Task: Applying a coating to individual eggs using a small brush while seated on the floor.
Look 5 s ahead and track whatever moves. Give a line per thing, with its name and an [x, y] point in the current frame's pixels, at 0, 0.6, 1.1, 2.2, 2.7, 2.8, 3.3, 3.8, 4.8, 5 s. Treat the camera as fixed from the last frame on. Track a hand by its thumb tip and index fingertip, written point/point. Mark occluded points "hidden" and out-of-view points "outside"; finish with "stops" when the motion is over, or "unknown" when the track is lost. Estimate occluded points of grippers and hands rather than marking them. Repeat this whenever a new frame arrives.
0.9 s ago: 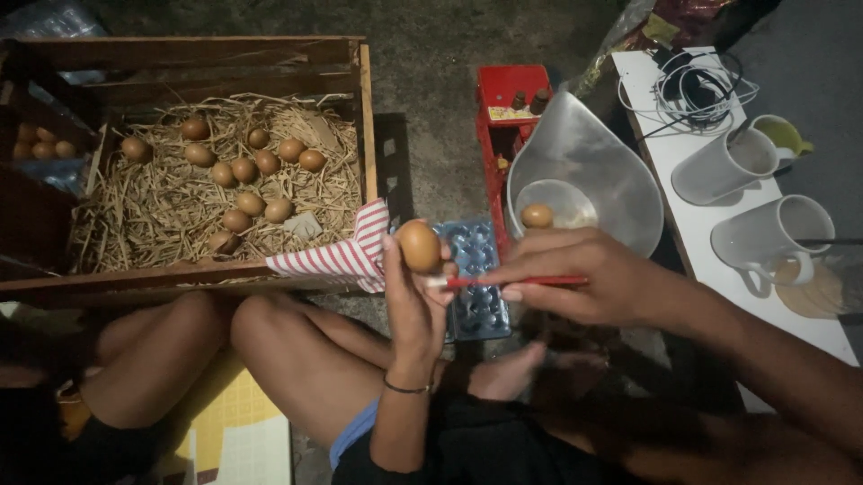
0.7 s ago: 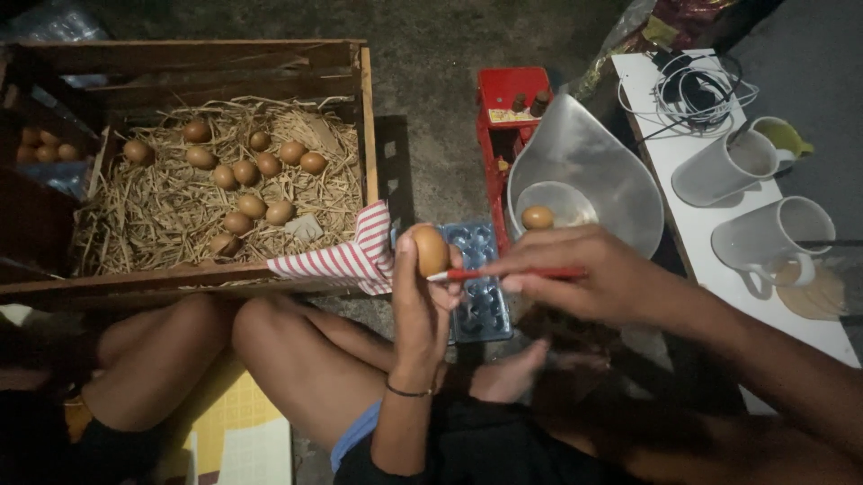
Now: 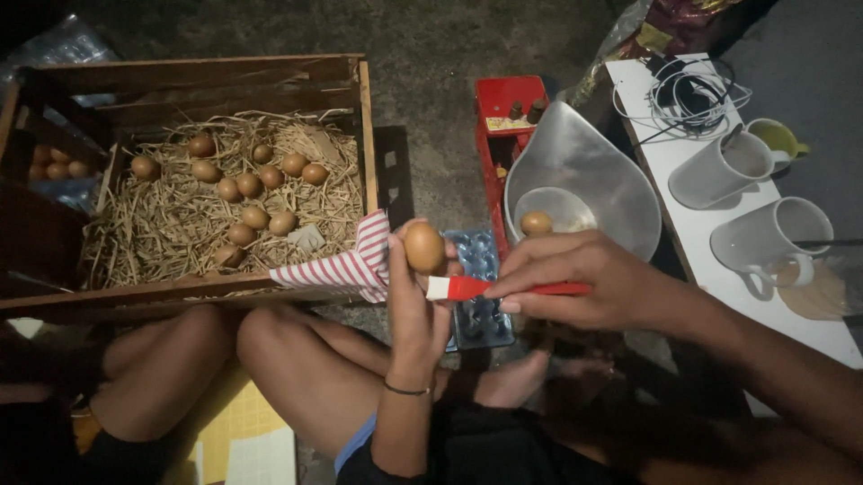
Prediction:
brown egg: [423, 247] [436, 254] [430, 253] [392, 255] [395, 251] [392, 252] [385, 254] [394, 253] [417, 251] [418, 254]
small red brush with white bristles: [508, 288] [520, 231] [508, 270] [437, 299] [438, 292] [436, 292] [432, 296] [434, 303] [481, 279] [473, 287]
left hand: [385, 233]/[421, 222] [408, 239]/[438, 230] [401, 242]/[436, 236] [373, 242]/[396, 237] [370, 236]/[396, 236] [368, 237]/[394, 239] [364, 242]/[388, 237] [371, 241]/[400, 232] [384, 236]/[425, 231] [382, 236]/[425, 231]
right hand: [511, 308]/[492, 297] [523, 253]/[510, 237] [510, 289]/[493, 275] [403, 419]/[423, 414] unknown

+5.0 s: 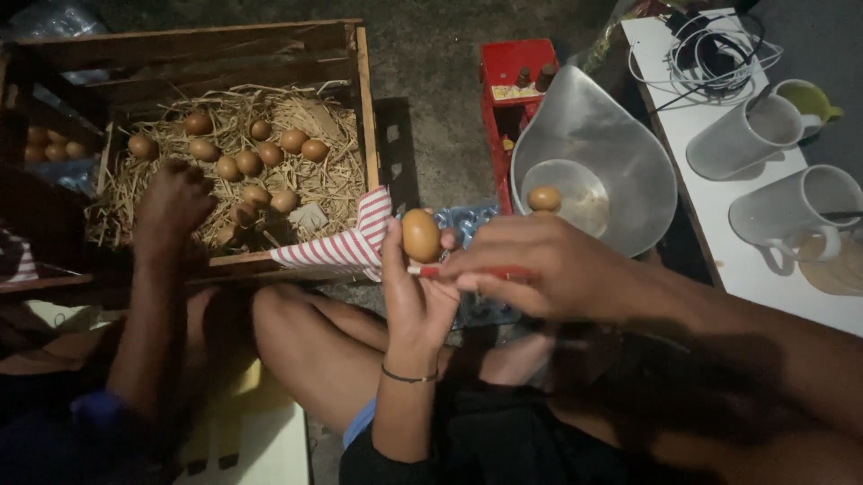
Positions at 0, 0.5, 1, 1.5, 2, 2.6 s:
small red brush with white bristles: [479, 272] [489, 269] [522, 208] [499, 277] [498, 255] [517, 213]
left hand: [383, 218]/[427, 212] [380, 220]/[427, 220] [391, 222]/[438, 205] [380, 225]/[421, 205] [396, 220]/[422, 199] [413, 227]/[425, 207]
right hand: [469, 280]/[443, 270] [487, 276]/[464, 267] [510, 218]/[494, 203] [495, 292]/[470, 280] [501, 271]/[478, 256] [515, 230]/[490, 209]

